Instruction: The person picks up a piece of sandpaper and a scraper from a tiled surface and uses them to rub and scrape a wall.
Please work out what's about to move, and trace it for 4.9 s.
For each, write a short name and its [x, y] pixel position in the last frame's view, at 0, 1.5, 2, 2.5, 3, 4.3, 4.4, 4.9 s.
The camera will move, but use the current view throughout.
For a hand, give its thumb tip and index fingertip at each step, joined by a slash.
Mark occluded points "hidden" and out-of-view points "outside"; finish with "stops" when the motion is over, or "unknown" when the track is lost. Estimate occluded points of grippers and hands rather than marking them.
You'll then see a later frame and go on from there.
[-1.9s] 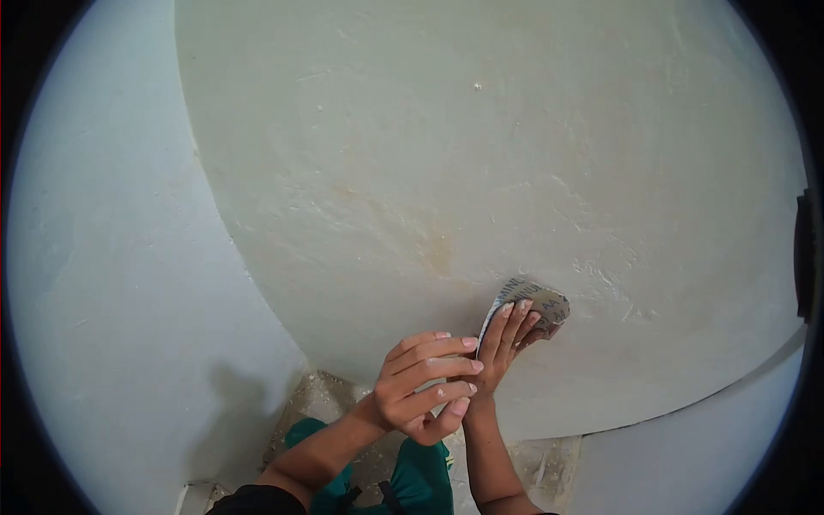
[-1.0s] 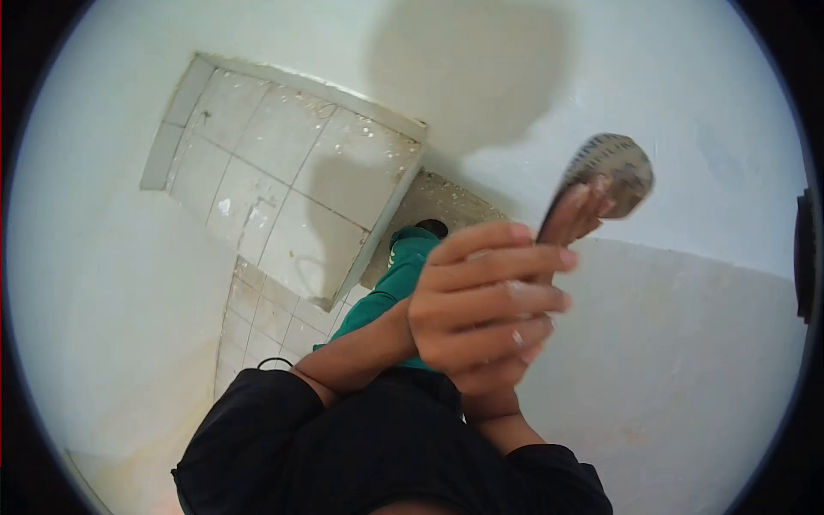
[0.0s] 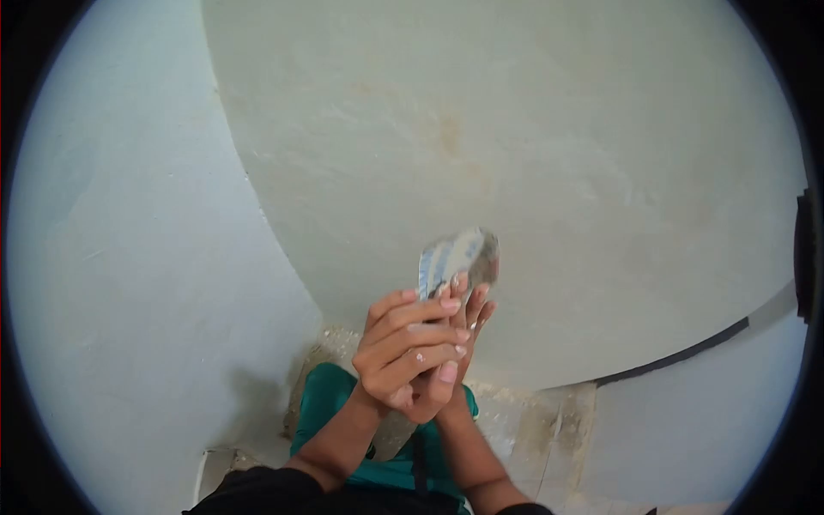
folded grey printed sandpaper: [458, 263] [600, 250] [526, 257] [484, 267] [532, 264] [532, 286] [608, 293] [549, 257]
left hand: [472, 364]/[482, 356] [510, 385]/[523, 377] [549, 405]/[560, 398] [549, 397]/[567, 386] [503, 390]/[519, 385] [509, 378]/[528, 360] [511, 383]/[531, 363] [466, 362]/[469, 332]
right hand: [438, 335]/[457, 294] [535, 277]/[565, 247] [512, 292]/[529, 257] [494, 295]/[501, 263] [509, 295]/[520, 267] [512, 313]/[524, 292] [552, 303]/[576, 286] [497, 286]/[517, 263]

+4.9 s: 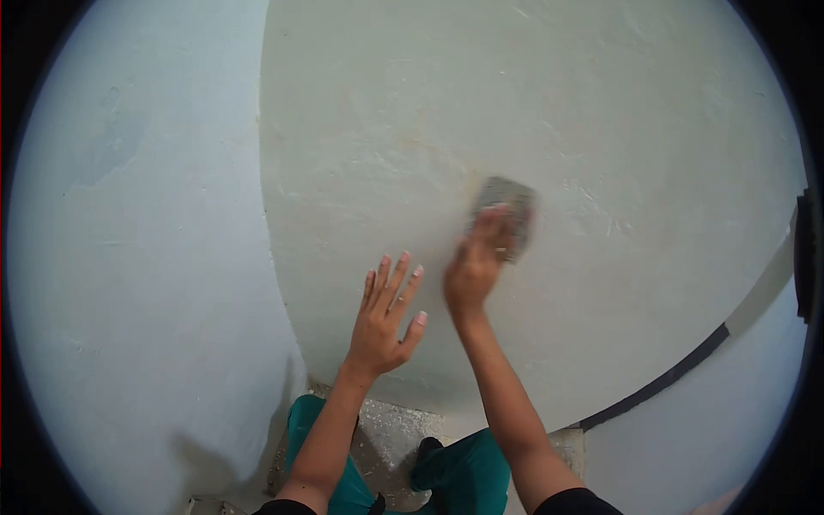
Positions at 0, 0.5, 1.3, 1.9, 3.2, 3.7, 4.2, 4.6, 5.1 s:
folded grey printed sandpaper: [502, 215] [372, 243] [334, 208] [327, 210] [396, 184] [316, 254] [309, 269] [300, 293] [307, 310]
left hand: [420, 315]/[421, 273] [374, 308]/[371, 270] [293, 312]/[284, 284] [280, 311]/[275, 289] [352, 273]/[335, 239] [281, 307]/[279, 288] unknown
right hand: [455, 248]/[470, 219] [385, 274]/[381, 249] [330, 248]/[323, 223] [319, 240]/[312, 214] [370, 224]/[369, 187] [317, 281]/[308, 253] [308, 292]/[303, 269] [306, 311]/[301, 294] [316, 326]/[306, 312]

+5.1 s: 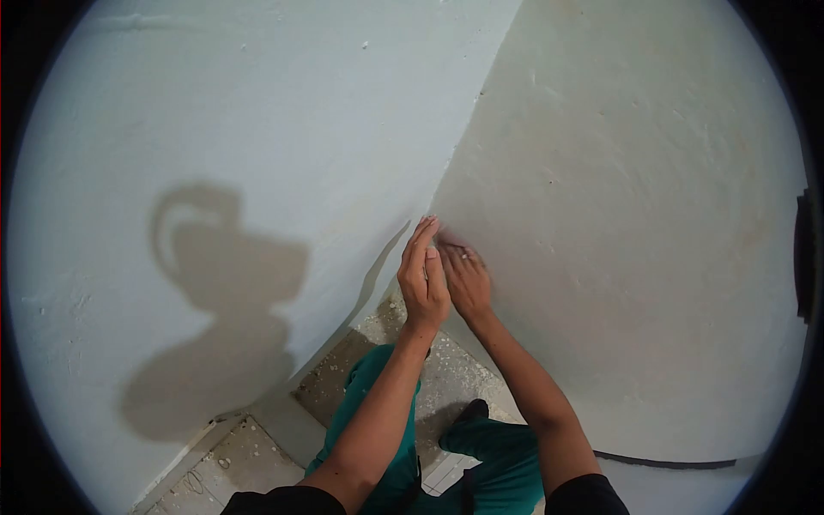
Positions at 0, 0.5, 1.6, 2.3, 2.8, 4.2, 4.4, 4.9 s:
folded grey printed sandpaper: [448, 238] [449, 252] [433, 247] [461, 275] [469, 283] [609, 333] [569, 338] [611, 382]
left hand: [428, 249]/[435, 221] [432, 248]/[436, 224] [406, 246]/[415, 272] [425, 249]/[434, 274] [449, 253]/[456, 280] [514, 289]/[509, 313] [527, 295]/[523, 318] [535, 302]/[530, 325]
right hand: [450, 262]/[446, 240] [447, 274]/[443, 253] [436, 274]/[430, 254] [469, 305]/[465, 284] [473, 311]/[471, 291] [585, 349]/[601, 331] [556, 347]/[581, 339] [588, 366]/[610, 373]

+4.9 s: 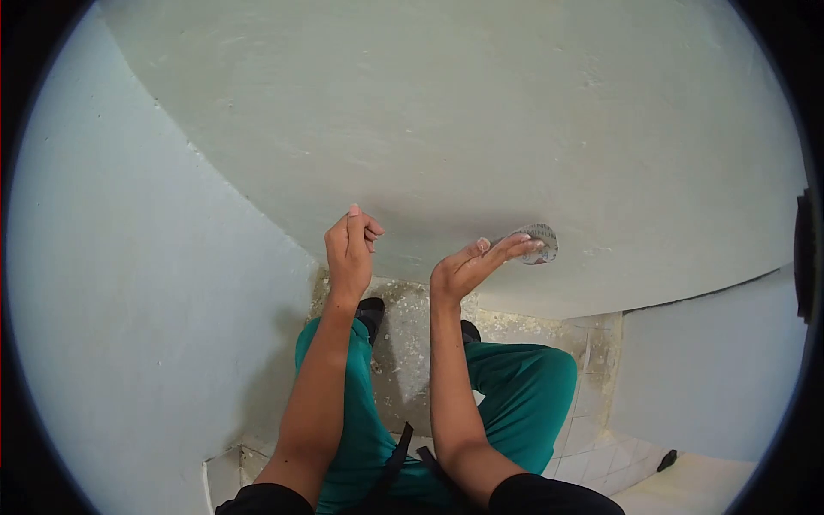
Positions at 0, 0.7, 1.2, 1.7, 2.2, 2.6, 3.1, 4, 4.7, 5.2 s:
folded grey printed sandpaper: [533, 243] [525, 259] [528, 254] [549, 226] [452, 199] [487, 204] [480, 217] [485, 224] [628, 166] [665, 166]
left hand: [352, 207]/[377, 233] [462, 240]/[463, 268] [484, 256]/[482, 281] [491, 262]/[487, 287] [483, 273]/[480, 291] [476, 275]/[473, 294] [486, 277]/[481, 296] [458, 265]/[458, 288] [445, 268]/[451, 294] [513, 315]/[503, 328]
right hand: [484, 239]/[527, 233] [503, 248]/[535, 250] [492, 238]/[529, 241] [503, 231]/[537, 219] [454, 220]/[475, 188] [468, 218]/[490, 193] [469, 228]/[479, 199] [477, 236]/[484, 204] [547, 190]/[571, 152] [594, 177]/[627, 147]

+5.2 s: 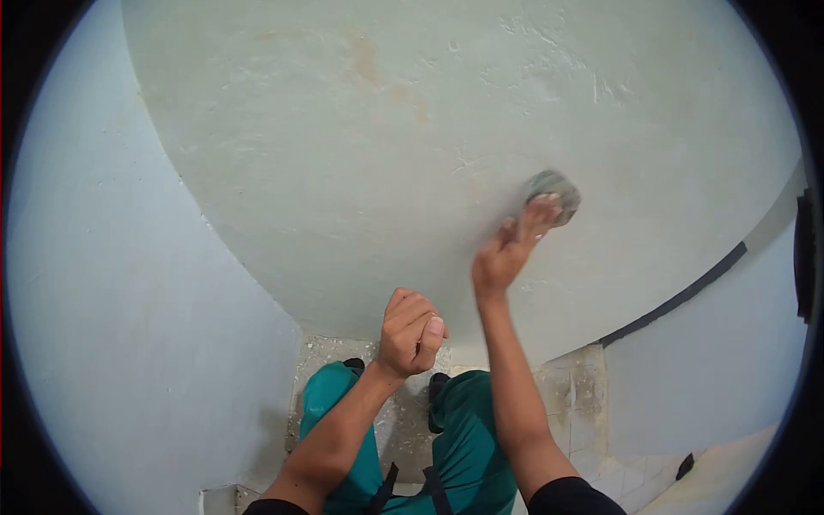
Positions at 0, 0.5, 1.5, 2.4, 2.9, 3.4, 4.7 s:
folded grey printed sandpaper: [550, 200] [551, 228] [485, 206] [390, 268] [398, 274] [425, 294] [476, 302]
left hand: [435, 319]/[435, 334] [422, 314]/[426, 330] [370, 324]/[378, 340] [375, 299]/[385, 320] [401, 285]/[410, 308] [407, 282]/[415, 306] [411, 350]/[397, 363]
right hand: [494, 222]/[516, 194] [497, 240]/[524, 216] [444, 235]/[468, 206] [412, 289]/[403, 262] [403, 294]/[412, 271] [418, 307]/[429, 286] [455, 306]/[471, 298]

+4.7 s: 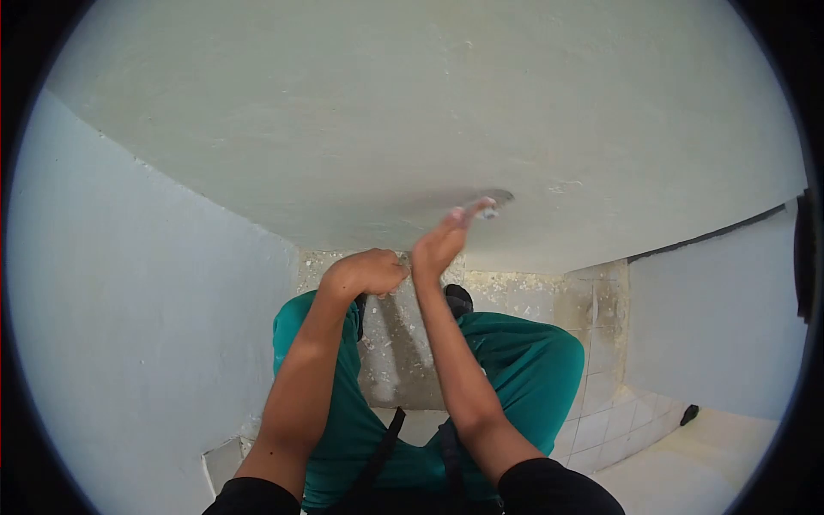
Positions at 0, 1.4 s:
folded grey printed sandpaper: [487, 206] [477, 243]
left hand: [402, 273]/[386, 289] [434, 277]/[419, 289]
right hand: [458, 212]/[481, 200] [481, 236]/[487, 233]

